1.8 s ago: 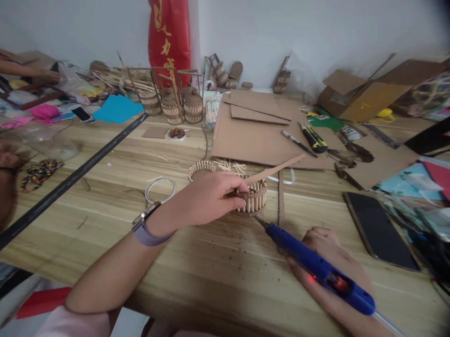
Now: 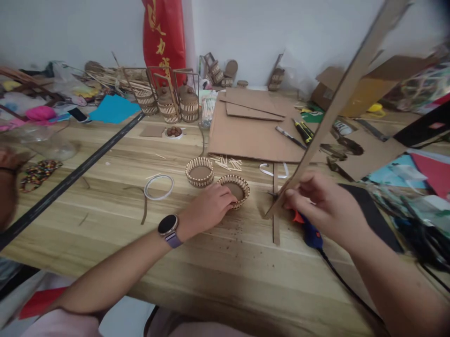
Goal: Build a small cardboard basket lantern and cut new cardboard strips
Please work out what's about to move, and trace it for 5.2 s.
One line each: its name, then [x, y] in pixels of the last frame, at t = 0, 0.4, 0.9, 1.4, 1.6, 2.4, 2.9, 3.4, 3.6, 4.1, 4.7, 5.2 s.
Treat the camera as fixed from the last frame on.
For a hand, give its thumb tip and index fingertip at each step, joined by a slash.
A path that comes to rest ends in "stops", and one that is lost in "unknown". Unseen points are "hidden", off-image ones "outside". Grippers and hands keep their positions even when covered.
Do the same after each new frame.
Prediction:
long cardboard handle strip: [328, 120] [316, 119] [302, 117] [303, 117] [301, 114] [277, 104] [233, 104] [321, 121] [325, 122] [320, 116] [309, 115] [308, 112]
left hand: [233, 204]/[236, 204] [232, 204]/[235, 203] [229, 204]/[231, 208] [234, 211]/[233, 207] [240, 213]/[234, 206] [240, 205]/[238, 207] [242, 212]/[243, 213] [241, 217]/[241, 220] [241, 218]/[240, 221] [242, 217]/[238, 216] stops

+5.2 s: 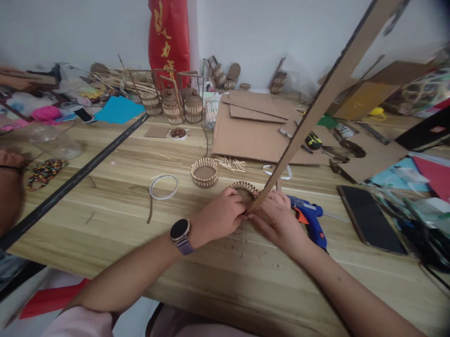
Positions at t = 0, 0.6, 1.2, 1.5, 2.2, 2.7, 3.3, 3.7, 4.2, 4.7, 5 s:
long cardboard handle strip: [314, 115] [313, 113] [310, 114] [310, 113] [315, 107] [331, 103] [313, 109] [313, 109] [313, 112] [297, 109] [303, 107]
round cardboard and stick basket: [205, 172] [205, 172] [205, 172] [205, 172] [205, 172] [207, 168] [250, 182] [251, 185] [252, 187] [252, 183] [251, 182]
left hand: [249, 216]/[244, 219] [244, 217]/[242, 215] [243, 215]/[242, 210] [242, 217]/[245, 207] [238, 217]/[243, 204] [204, 180]/[208, 182] [234, 194]/[241, 200] [235, 196]/[241, 202] [236, 194]/[241, 202] [231, 191]/[238, 197] [228, 190]/[235, 196]
right hand: [252, 213]/[250, 215] [251, 212]/[249, 214] [250, 212]/[248, 213] [250, 212]/[248, 213] [251, 213]/[245, 213] [252, 214]/[247, 213] [279, 199]/[279, 194] [268, 204]/[271, 186] [246, 218]/[271, 179] [251, 212]/[270, 178] [252, 213]/[267, 179]

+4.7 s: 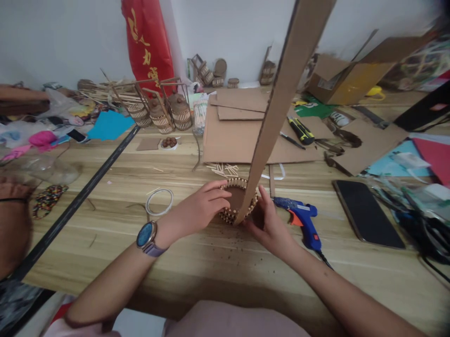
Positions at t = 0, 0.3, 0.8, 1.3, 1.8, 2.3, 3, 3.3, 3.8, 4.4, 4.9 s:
long cardboard handle strip: [275, 117] [279, 116] [283, 115] [284, 112] [289, 106] [296, 84] [306, 62] [311, 59] [292, 56] [303, 52] [248, 118]
round cardboard and stick basket: [234, 212] [234, 211] [233, 211] [233, 212] [229, 220] stops
round cardboard and stick basket: [237, 198] [236, 197] [235, 198] [234, 199] [222, 188] stops
left hand: [220, 204]/[229, 208] [217, 204]/[225, 208] [218, 206]/[224, 210] [220, 208]/[226, 211] [224, 208]/[236, 185] [250, 224]/[273, 203] unknown
right hand: [245, 219]/[259, 185] [245, 220]/[257, 185] [245, 220]/[253, 187] [244, 221]/[250, 189] [256, 217]/[256, 186] [263, 206]/[257, 184] [273, 206]/[246, 195] [252, 206]/[240, 197] [246, 202]/[239, 197] [248, 194]/[241, 191] [241, 184]/[249, 201]

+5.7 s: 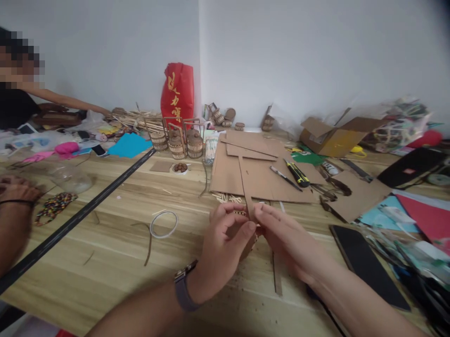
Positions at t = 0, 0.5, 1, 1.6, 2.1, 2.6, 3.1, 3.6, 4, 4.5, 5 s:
long cardboard handle strip: [245, 183] [249, 207] [258, 205] [259, 197] [274, 188] [275, 189] [283, 193] [279, 207] [274, 215] [277, 217] [270, 219]
round cardboard and stick basket: [249, 245] [249, 245] [249, 245] [249, 245] [225, 257] [225, 263] [229, 263] stops
round cardboard and stick basket: [237, 216] [237, 216] [237, 216] [237, 216] [225, 241] [225, 248] [231, 249] stops
left hand: [253, 221]/[254, 228] [243, 220]/[244, 226] [221, 219]/[220, 229] [221, 216]/[222, 224] [222, 216]/[223, 224] [211, 214]/[212, 228] [208, 215]/[209, 230] [204, 213]/[213, 226] [201, 210]/[211, 226] [202, 208]/[214, 221] [226, 202]/[232, 219]
right hand: [252, 206]/[249, 216] [247, 216]/[238, 222] [289, 209]/[276, 217] [261, 225]/[276, 242] [240, 243]/[227, 227] [245, 256]/[230, 243] [252, 227]/[247, 212] [254, 206]/[247, 205] [252, 213]/[245, 210] [252, 215]/[247, 213] [258, 216]/[250, 214]

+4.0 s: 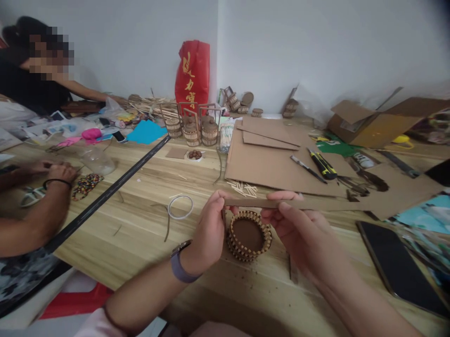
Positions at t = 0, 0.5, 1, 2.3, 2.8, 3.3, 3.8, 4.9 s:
long cardboard handle strip: [302, 204] [305, 207] [297, 208] [303, 212] [305, 213] [299, 219] [295, 222] [289, 226]
left hand: [221, 195]/[231, 211] [222, 192]/[233, 207] [249, 188]/[254, 206] [303, 213]/[284, 218] [306, 208]/[286, 218] [312, 208]/[290, 220] [304, 212]/[276, 217] [300, 219]/[281, 225]
right hand: [277, 200]/[268, 198] [278, 203]/[271, 201] [283, 204]/[274, 201] [307, 220]/[295, 209] [307, 216]/[301, 211] [310, 219]/[300, 210] [302, 220]/[294, 213] [295, 222]/[295, 220]

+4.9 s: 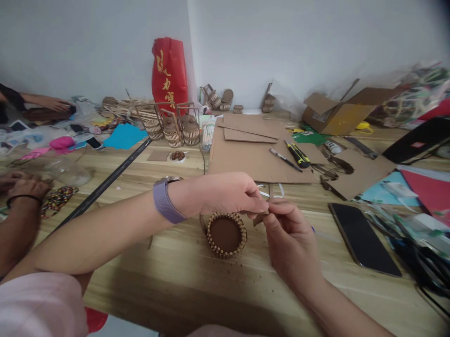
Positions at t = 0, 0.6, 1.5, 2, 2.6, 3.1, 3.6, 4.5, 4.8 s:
long cardboard handle strip: [259, 217] [259, 220] [254, 217] [229, 206] [231, 207] [229, 202] [228, 197] [226, 199] [226, 201]
round cardboard and stick basket: [226, 244] [226, 244] [226, 244] [226, 244] [226, 244] [226, 244] [226, 244] [224, 226] [221, 225]
round cardboard and stick basket: [226, 232] [226, 232] [226, 232] [226, 232] [226, 232] [226, 232] [226, 232] [224, 216] [222, 215]
left hand: [268, 209]/[252, 217] [269, 208]/[265, 204] [268, 204]/[268, 201] [189, 180]/[211, 197] [192, 185]/[204, 217] [194, 166]/[210, 202] [178, 175]/[194, 180] [236, 236]/[237, 238] [232, 233]/[231, 240]
right hand: [264, 213]/[265, 211] [267, 208]/[261, 207] [263, 211]/[259, 209] [254, 208]/[254, 208] [254, 211]/[254, 210] [251, 213]/[250, 214] [249, 215]/[249, 218] [245, 220]/[246, 221] [255, 220]/[264, 231]

